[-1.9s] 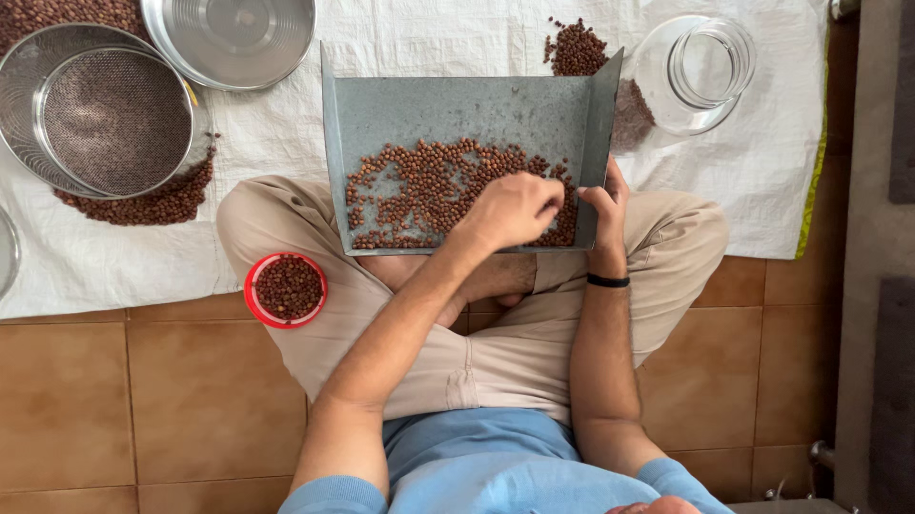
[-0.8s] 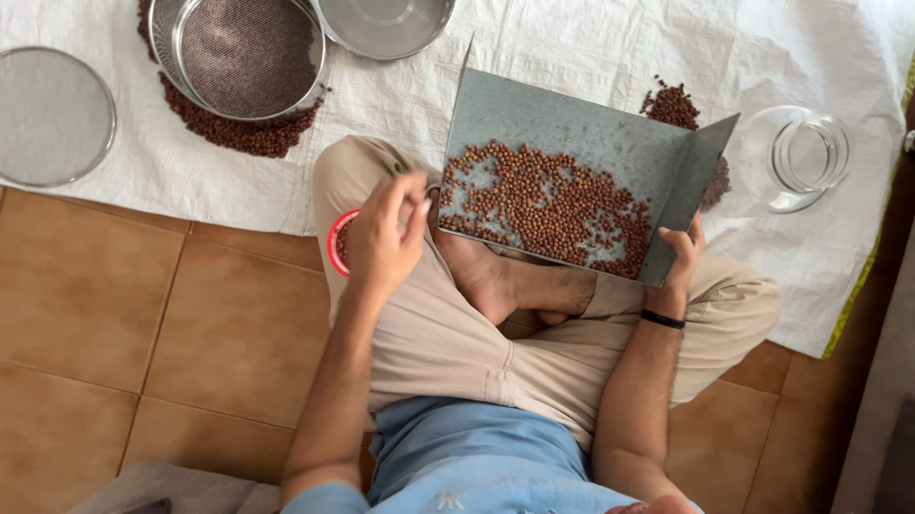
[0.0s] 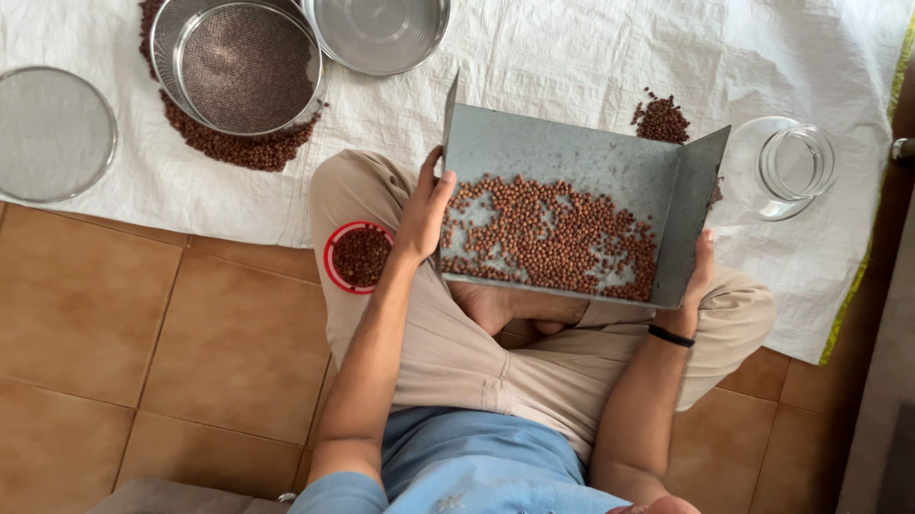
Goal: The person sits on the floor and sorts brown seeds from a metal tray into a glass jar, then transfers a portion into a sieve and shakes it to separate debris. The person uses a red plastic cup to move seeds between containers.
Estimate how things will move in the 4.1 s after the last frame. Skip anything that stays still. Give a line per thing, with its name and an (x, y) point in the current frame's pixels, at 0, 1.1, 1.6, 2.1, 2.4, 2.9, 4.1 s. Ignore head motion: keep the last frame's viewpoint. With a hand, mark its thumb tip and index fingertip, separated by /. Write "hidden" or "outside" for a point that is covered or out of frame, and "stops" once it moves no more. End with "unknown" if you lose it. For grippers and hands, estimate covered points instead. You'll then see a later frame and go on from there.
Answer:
grey metal tray: (569, 203) (584, 228) (576, 228) (581, 218) (569, 212) (558, 218) (565, 209)
left hand: (447, 173)/(436, 148) (440, 185)/(441, 152) (441, 200)/(436, 164) (448, 199)/(450, 172) (445, 193)/(438, 166) (516, 208)/(522, 203) (381, 223)/(370, 223)
right hand: (711, 237)/(684, 217) (745, 297)/(734, 261) (723, 277)/(713, 238) (700, 270)/(708, 227) (673, 272)/(696, 230) (658, 275)/(679, 229) (662, 267)/(670, 225)

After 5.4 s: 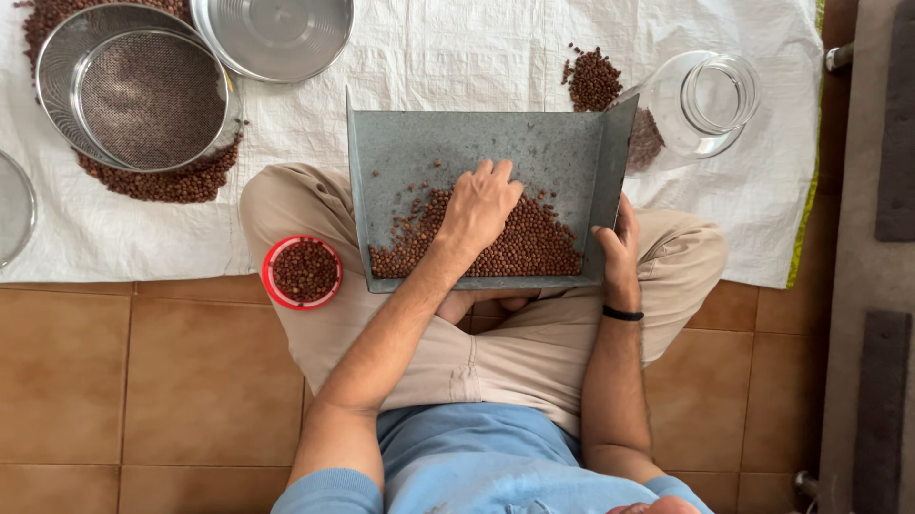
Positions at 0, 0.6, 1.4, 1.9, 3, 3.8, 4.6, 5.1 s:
left hand: (499, 194)/(501, 200) (502, 218)/(498, 218) (314, 265)/(307, 254) (341, 255)/(336, 244) (516, 256)/(518, 258) (522, 255)/(531, 249) (528, 249)/(530, 251) (545, 241)/(543, 239)

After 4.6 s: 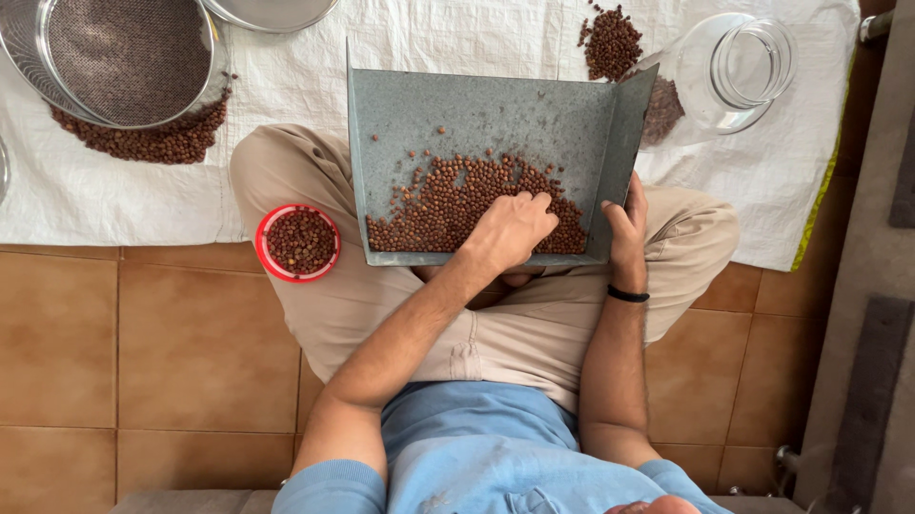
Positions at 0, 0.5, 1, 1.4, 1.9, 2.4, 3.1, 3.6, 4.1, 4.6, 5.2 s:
left hand: (536, 226)/(538, 228) (556, 219)/(555, 217) (553, 218)/(549, 220) (550, 222)/(552, 223) (559, 236)/(566, 237) (533, 202)/(540, 204) (532, 210)/(542, 206) (552, 214)/(555, 215) (571, 218)/(577, 217) (568, 220)/(574, 220) (577, 221)/(579, 217)

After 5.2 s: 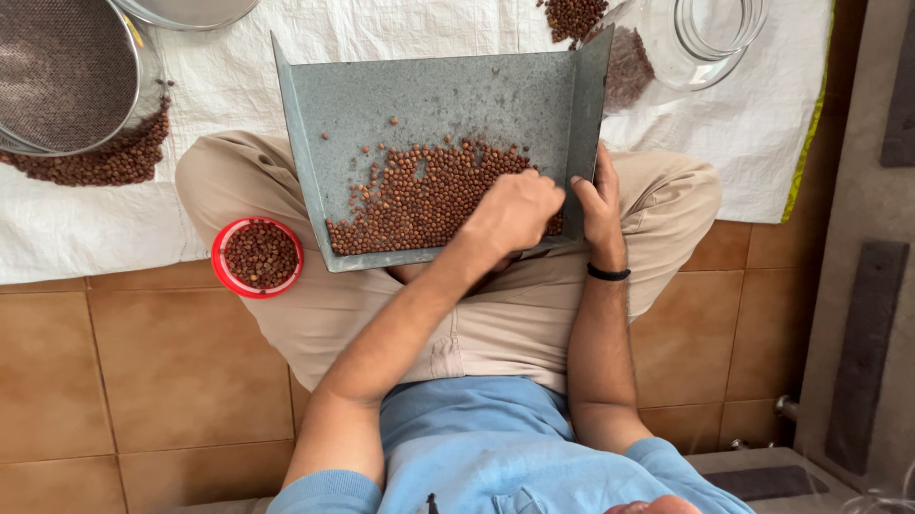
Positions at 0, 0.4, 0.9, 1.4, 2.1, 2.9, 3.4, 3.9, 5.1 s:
grey metal tray: (446, 154) (443, 152) (480, 142) (480, 141) (479, 150) (459, 157) (458, 160) stops
left hand: (549, 207)/(550, 202) (414, 199)/(420, 225) (184, 252)/(208, 260) (269, 223)/(277, 230) (330, 178)/(298, 140) (328, 193)/(296, 135) (328, 194)/(293, 136) (333, 198)/(299, 140) (336, 197)/(304, 139)
right hand: (577, 181)/(582, 130) (576, 177)/(577, 130) (595, 176)/(603, 130) (593, 181)/(602, 128) (594, 191)/(600, 140) (508, 210)/(497, 202) (461, 206)/(431, 193) (430, 255)/(398, 226) (537, 197)/(526, 180)

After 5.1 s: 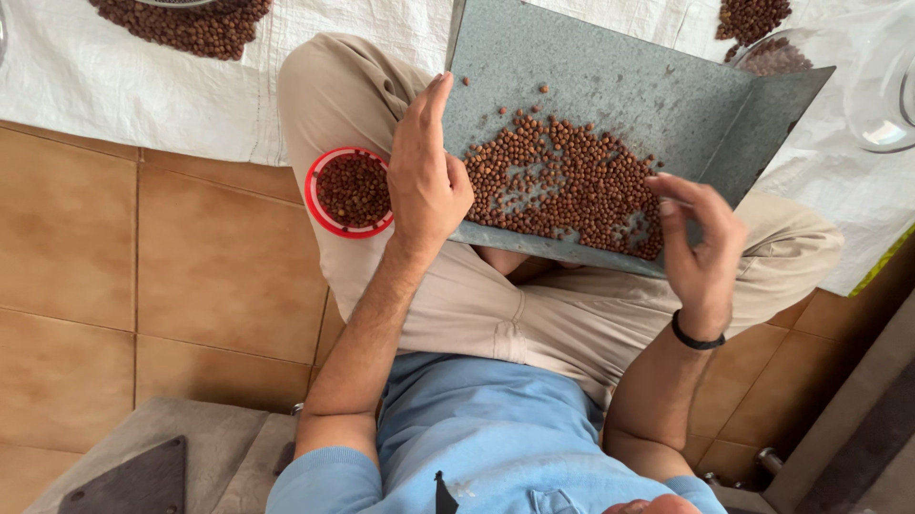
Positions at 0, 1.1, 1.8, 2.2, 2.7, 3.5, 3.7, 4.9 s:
grey metal tray: (600, 146) (600, 139) (604, 136) (619, 140) (613, 153) (659, 152) (655, 161) (647, 150)
left hand: (441, 151)/(441, 75) (445, 135)/(436, 77) (461, 102)/(435, 69) (449, 123)/(441, 55) (405, 127)/(410, 35) (477, 187)/(442, 56) (403, 145)/(396, 59) (471, 174)/(435, 69)
right hand: (666, 197)/(661, 176) (747, 181)/(759, 152) (747, 163)/(737, 127) (779, 182)/(747, 156) (801, 231)/(797, 203) (824, 220)/(798, 173) (861, 246)/(868, 170) (797, 203)/(771, 195)

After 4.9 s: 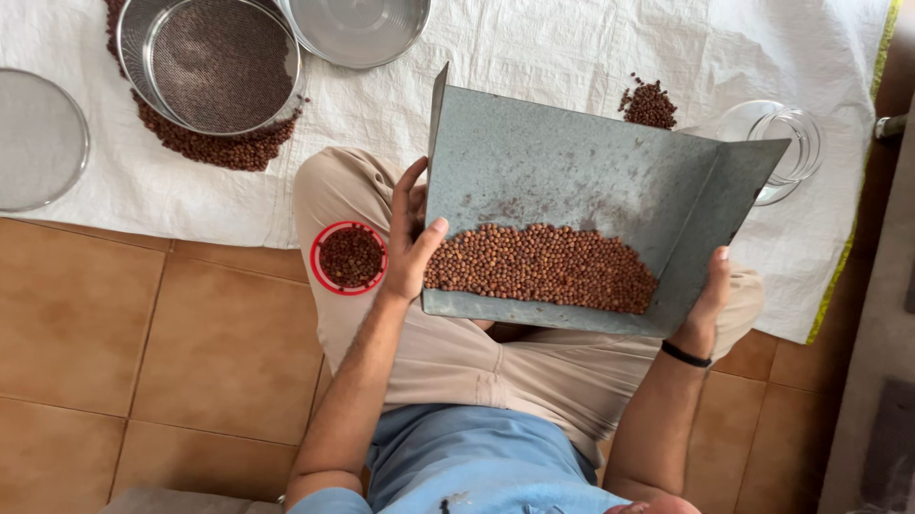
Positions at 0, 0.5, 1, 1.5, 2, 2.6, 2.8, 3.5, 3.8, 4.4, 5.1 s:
grey metal tray: (583, 211) (579, 207) (618, 188) (641, 192) (641, 193) (651, 199) (659, 185) (912, 245) outside outside (803, 149)
clear glass jar: (772, 146) (772, 146) (772, 146) (772, 146) (772, 146) (772, 146) (772, 146) (772, 146) (721, 125) (669, 117) (511, 153)
left hand: (444, 225)/(419, 160) (428, 252)/(400, 182) (459, 256)/(426, 190) (471, 251)/(449, 196) (443, 223)/(448, 190) (495, 234)/(464, 184) (497, 244)/(431, 208) (653, 210)/(677, 159) (707, 184)/(770, 139) (663, 185)/(689, 130) (527, 221)/(528, 184)
right hand: (720, 250)/(704, 247) (769, 278)/(710, 239) (751, 307)/(724, 271) (727, 277)/(714, 226) (734, 275)/(709, 242) (751, 280)/(744, 227) (733, 277)/(740, 237) (885, 344)/(883, 319) outside outside (844, 262)/(845, 208)

